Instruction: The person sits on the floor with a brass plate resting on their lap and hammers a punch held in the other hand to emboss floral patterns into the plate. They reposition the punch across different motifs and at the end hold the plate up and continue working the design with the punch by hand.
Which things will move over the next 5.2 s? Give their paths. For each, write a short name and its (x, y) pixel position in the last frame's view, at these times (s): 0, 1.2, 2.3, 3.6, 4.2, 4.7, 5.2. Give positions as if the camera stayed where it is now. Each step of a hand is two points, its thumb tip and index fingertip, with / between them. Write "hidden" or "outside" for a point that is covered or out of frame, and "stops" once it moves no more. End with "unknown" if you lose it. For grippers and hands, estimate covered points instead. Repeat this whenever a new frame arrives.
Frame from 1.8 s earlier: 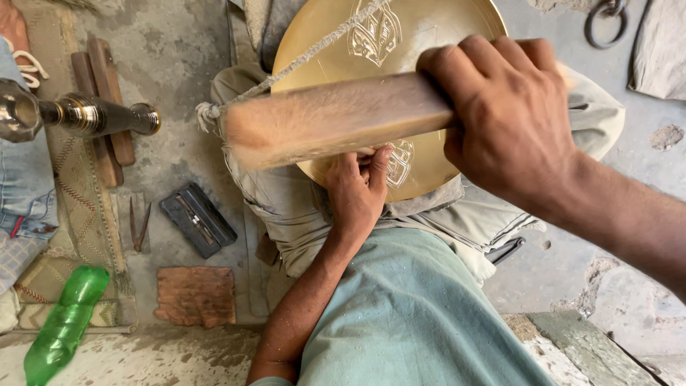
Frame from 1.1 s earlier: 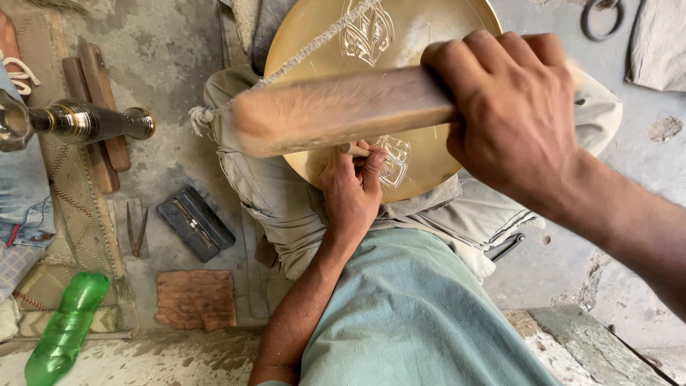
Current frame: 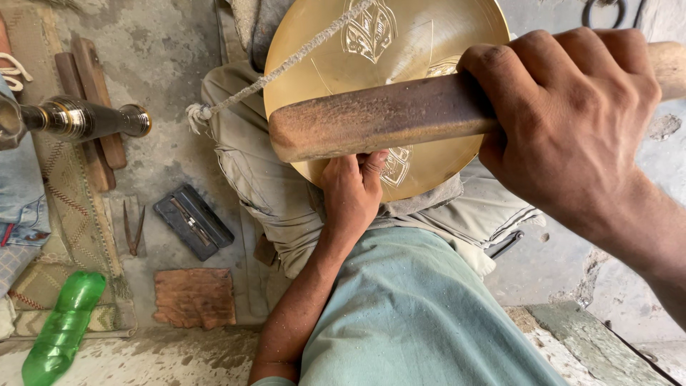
wooden mallet stick: (482, 101) (510, 89) (405, 108) (473, 105) (473, 108) (477, 103) (474, 109)
right hand: (512, 106)/(495, 80) (456, 84)/(468, 83) (458, 97)/(490, 95) (466, 100)/(478, 90) (492, 106)/(484, 82) (476, 96)/(475, 82) (484, 106)/(491, 94)

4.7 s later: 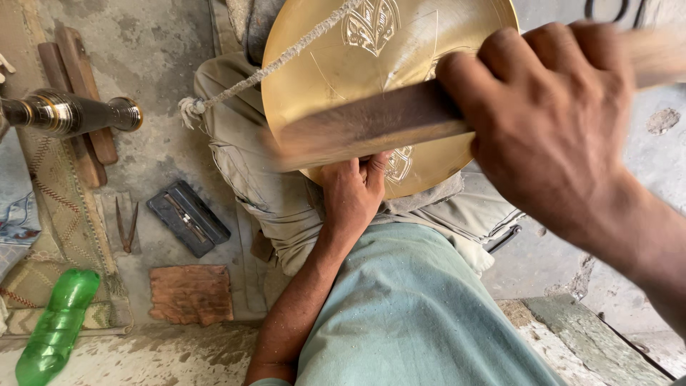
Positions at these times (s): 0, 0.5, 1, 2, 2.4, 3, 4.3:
wooden mallet stick: (480, 99) (478, 104) (477, 99) (508, 104) (617, 59) (571, 135) (557, 150)
small engraving punch: hidden hidden hidden hidden (234, 174) (249, 169) (256, 157)
left hand: (389, 148)/(380, 146) (385, 150)/(374, 149) (387, 148)/(377, 141) (392, 148)/(376, 165) (255, 164)/(234, 165) (265, 155)/(249, 152) (271, 132)/(261, 145)
right hand: (479, 91)/(479, 76) (487, 102)/(496, 90) (483, 95)/(496, 87) (499, 94)/(492, 85) (583, 126)/(608, 113) (521, 150)/(531, 146) (515, 148)/(519, 142)

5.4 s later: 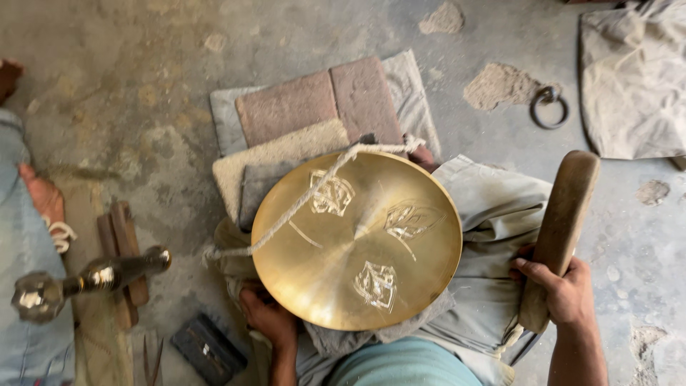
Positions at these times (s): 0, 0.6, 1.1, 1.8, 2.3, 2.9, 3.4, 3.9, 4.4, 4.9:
round brass plate: (357, 240) (357, 240) (364, 228) (379, 221) (377, 221) (376, 220) (377, 219) (376, 219) (377, 218) (394, 218)
wooden mallet stick: (558, 241) (469, 321) (455, 358) stops
small engraving punch: hidden (348, 328) (471, 293) (406, 277) (413, 286) (418, 288) (416, 291) (420, 296) (423, 300) (459, 272)
left hand: (280, 268)/(262, 277) (350, 340)/(334, 320) (298, 282)/(277, 274) (325, 285)/(310, 272) (331, 289)/(315, 276) (333, 291)/(318, 276) (333, 291)/(319, 276) (333, 291)/(320, 277) (332, 290)/(319, 275) (371, 306)/(358, 293)
right hand: (522, 260)/(523, 250) (466, 338)/(478, 277) (449, 290)/(441, 274) (395, 284)/(382, 266) (401, 286)/(389, 271) (398, 287)/(388, 274) (396, 289)/(386, 278) (400, 292)/(391, 281) (403, 295)/(395, 288) (449, 276)/(438, 268)

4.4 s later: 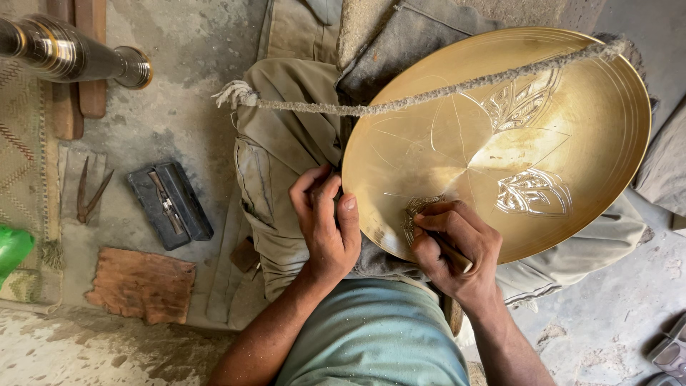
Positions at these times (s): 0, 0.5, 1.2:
round brass plate: (496, 147) (498, 152) (454, 147)
small engraving punch: (445, 247) (494, 236) (458, 263)
left hand: (349, 198)/(339, 175) (383, 230)/(373, 211) (350, 187)/(338, 177)
right hand: (423, 233)/(420, 223) (481, 235)/(473, 223) (447, 242)/(453, 237)

